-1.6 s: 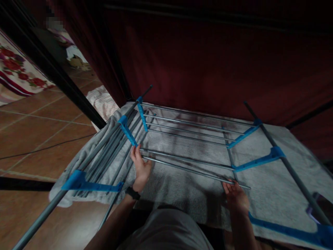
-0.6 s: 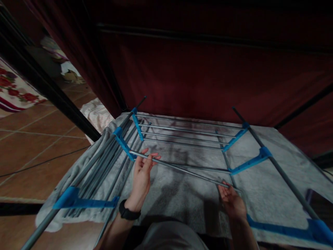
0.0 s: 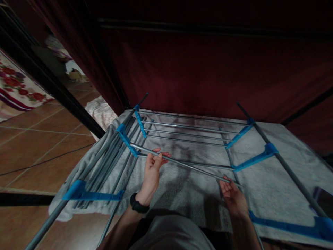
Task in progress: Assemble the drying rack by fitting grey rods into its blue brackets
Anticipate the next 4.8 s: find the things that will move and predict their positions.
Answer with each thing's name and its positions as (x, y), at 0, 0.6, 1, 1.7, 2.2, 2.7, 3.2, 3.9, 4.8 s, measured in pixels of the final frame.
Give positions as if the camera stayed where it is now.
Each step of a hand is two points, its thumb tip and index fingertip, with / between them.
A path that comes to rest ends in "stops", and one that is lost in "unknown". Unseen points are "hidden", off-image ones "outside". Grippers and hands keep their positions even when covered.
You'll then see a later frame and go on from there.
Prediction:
grey metal rod: (183, 165) (186, 167) (187, 168) (180, 166) (180, 168) (180, 167) (181, 166) (177, 143) (177, 166)
left hand: (162, 154)/(159, 151) (162, 156)/(160, 158) (159, 157)/(158, 160) (144, 161)/(146, 160) (140, 162)/(143, 163) (144, 161)/(146, 161) (172, 161)/(170, 161) (172, 158)/(174, 148) (172, 171)/(179, 166)
right hand: (230, 181)/(230, 180) (232, 180)/(231, 180) (232, 179)/(231, 178) (233, 173)/(235, 176) (233, 170)/(234, 174) (234, 171)/(235, 176) (232, 179)/(233, 179) (203, 180)/(201, 178) (221, 168)/(221, 167)

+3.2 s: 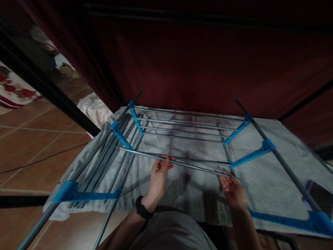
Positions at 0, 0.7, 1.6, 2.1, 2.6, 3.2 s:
grey metal rod: (178, 163) (174, 141) (174, 164) (179, 164) (179, 162) (181, 158)
left hand: (169, 159)/(167, 159) (168, 156)/(171, 145) (169, 168)/(176, 163) (173, 166)/(179, 163) (173, 164)/(178, 161) (172, 162)/(179, 157)
right hand: (229, 175)/(230, 175) (201, 177)/(198, 175) (218, 165)/(218, 163) (221, 160)/(220, 161) (221, 160)/(220, 161) (221, 163)/(222, 163)

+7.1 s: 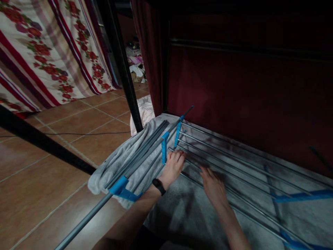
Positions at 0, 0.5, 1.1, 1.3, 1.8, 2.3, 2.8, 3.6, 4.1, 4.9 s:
grey metal rod: (221, 183) (218, 184) (215, 183) (215, 183) (215, 186) (216, 189) (217, 190) (215, 189) (215, 188) (228, 191)
left hand: (181, 163)/(185, 158) (169, 152)/(167, 147) (170, 154)/(170, 152) (170, 154)/(171, 152) (169, 156)/(170, 154) (170, 157)/(169, 155) (170, 158)/(170, 154) (171, 156)/(170, 155) stops
right hand: (203, 175)/(199, 169) (205, 178)/(200, 173) (205, 180)/(200, 175) (205, 180)/(200, 176) (204, 182)/(198, 177) (203, 183)/(197, 177) (202, 182)/(197, 177) (189, 174)/(191, 176) (188, 173)/(190, 177) (220, 192)/(221, 193)

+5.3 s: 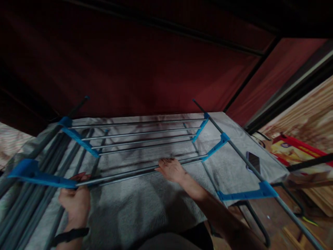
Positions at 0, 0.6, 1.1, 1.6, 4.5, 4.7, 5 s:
grey metal rod: (153, 169) (156, 150) stops
grey metal rod: hidden hidden hidden hidden hidden (64, 95) (131, 109)
drying rack frame with blue brackets: (152, 158) (152, 158) (150, 152) (154, 144) (156, 147) stops
left hand: (90, 176)/(87, 176) (90, 176)/(85, 178) (86, 167)/(82, 168) (96, 159)/(93, 158) unknown
right hand: (156, 170)/(159, 168) (207, 165)/(210, 162) (205, 145)/(204, 146) (202, 140)/(201, 141) (183, 178)/(180, 171) stops

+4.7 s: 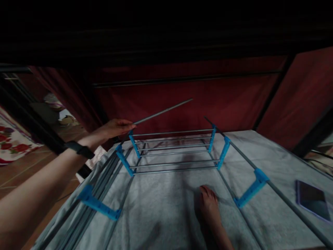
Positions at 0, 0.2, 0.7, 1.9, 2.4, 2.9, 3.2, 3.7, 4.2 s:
grey metal rod: (130, 125) (157, 130) (165, 180) (180, 185) (183, 187) (185, 188) (187, 187) (184, 184) (178, 181)
left hand: (142, 123)/(140, 128) (161, 133)/(158, 133) (162, 184)/(163, 183) (152, 189)/(155, 188) (160, 192)/(163, 190) (160, 192)/(164, 190) (160, 192)/(164, 190) (140, 191)/(142, 183) (143, 180)/(141, 181)
right hand: (203, 196)/(199, 188) (203, 195)/(198, 187) (207, 182)/(207, 180) unknown

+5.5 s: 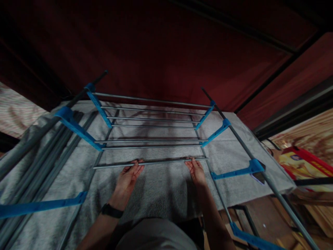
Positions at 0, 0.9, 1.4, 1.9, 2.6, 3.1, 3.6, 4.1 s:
grey metal rod: (155, 162) (153, 163) (152, 163) (150, 159) (158, 139) (167, 155) (157, 162) (158, 166)
left hand: (139, 163)/(135, 164) (139, 163)/(134, 168) (141, 164)/(136, 164) (147, 161)/(145, 159) (162, 156)/(165, 147) (148, 162)/(157, 153) (141, 171)/(152, 162) (144, 172)/(152, 166)
right hand: (193, 159)/(193, 161) (195, 158)/(195, 163) (193, 160)/(193, 159) (195, 161)/(195, 162) (174, 171)/(172, 171) (185, 166)/(184, 164) (186, 164)/(186, 163) (187, 166)/(188, 163)

